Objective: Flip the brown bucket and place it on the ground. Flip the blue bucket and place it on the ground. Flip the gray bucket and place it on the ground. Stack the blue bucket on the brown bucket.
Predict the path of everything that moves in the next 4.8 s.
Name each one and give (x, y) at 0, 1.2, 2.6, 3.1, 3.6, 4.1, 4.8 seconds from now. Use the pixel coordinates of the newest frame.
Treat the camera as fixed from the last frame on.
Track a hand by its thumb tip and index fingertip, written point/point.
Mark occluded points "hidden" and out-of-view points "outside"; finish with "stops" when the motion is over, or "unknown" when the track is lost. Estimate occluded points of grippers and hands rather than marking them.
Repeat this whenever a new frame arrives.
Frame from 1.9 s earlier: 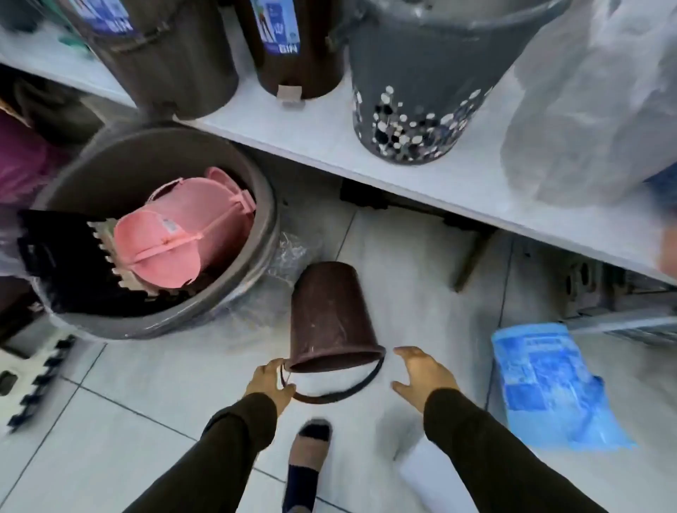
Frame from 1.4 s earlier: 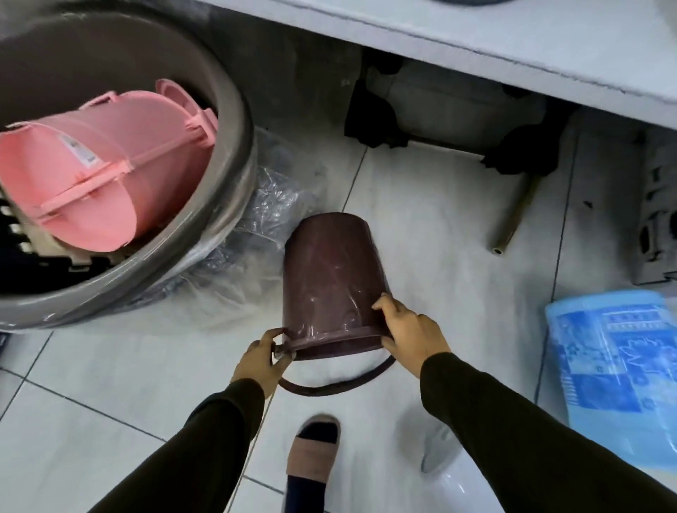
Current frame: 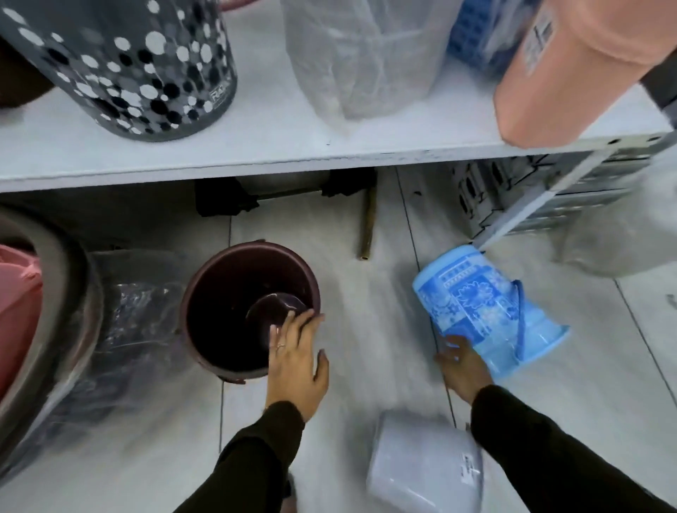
blue bucket: (487, 312) (488, 282) (496, 278) (496, 278) (496, 278) (500, 296) (263, 297)
light gray bucket: (425, 463) (425, 463) (414, 443) (402, 443) (408, 465) stops
left hand: (331, 356)/(331, 320) (472, 304)/(451, 286) (434, 472)/(435, 471) outside (475, 337)/(445, 319) (471, 339)/(452, 327) (235, 409)/(212, 396)
right hand: (446, 362)/(451, 346) (560, 309)/(564, 305) outside outside (551, 320)/(551, 329) (553, 351)/(555, 331) (363, 333)/(378, 254)

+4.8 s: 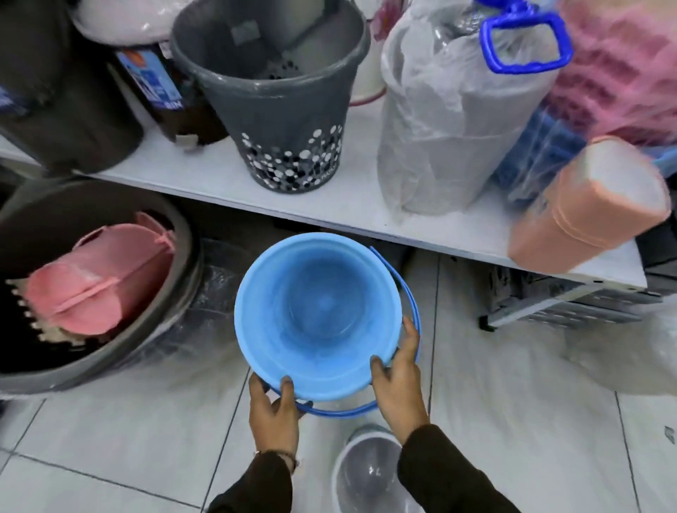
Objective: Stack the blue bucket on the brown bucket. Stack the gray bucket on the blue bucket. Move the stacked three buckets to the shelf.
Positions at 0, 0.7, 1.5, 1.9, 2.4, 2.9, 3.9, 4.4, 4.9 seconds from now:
brown bucket: (296, 315) (296, 315) (296, 315) (296, 315) (296, 315) (295, 344) (293, 405) (291, 442) (273, 370)
blue bucket: (319, 315) (283, 328) (295, 392) (295, 392) (295, 392) (295, 392) (288, 347) (270, 380) hidden
light gray bucket: (374, 474) (374, 474) (374, 474) (382, 469) (414, 393) (296, 338) (301, 352) (293, 367) (244, 145)
left hand: (284, 375)/(272, 363) (265, 363)/(252, 355) (330, 464)/(329, 440) (349, 510)/(341, 479) (367, 456)/(355, 421) (249, 382)/(235, 358) (271, 386)/(268, 389) (240, 433)/(230, 426) unknown
right hand: (370, 357)/(394, 312) (316, 364)/(325, 347) (405, 483)/(423, 463) outside (468, 457)/(477, 445) (326, 360)/(342, 353) (320, 366)/(344, 355) (331, 406)/(358, 380) unknown

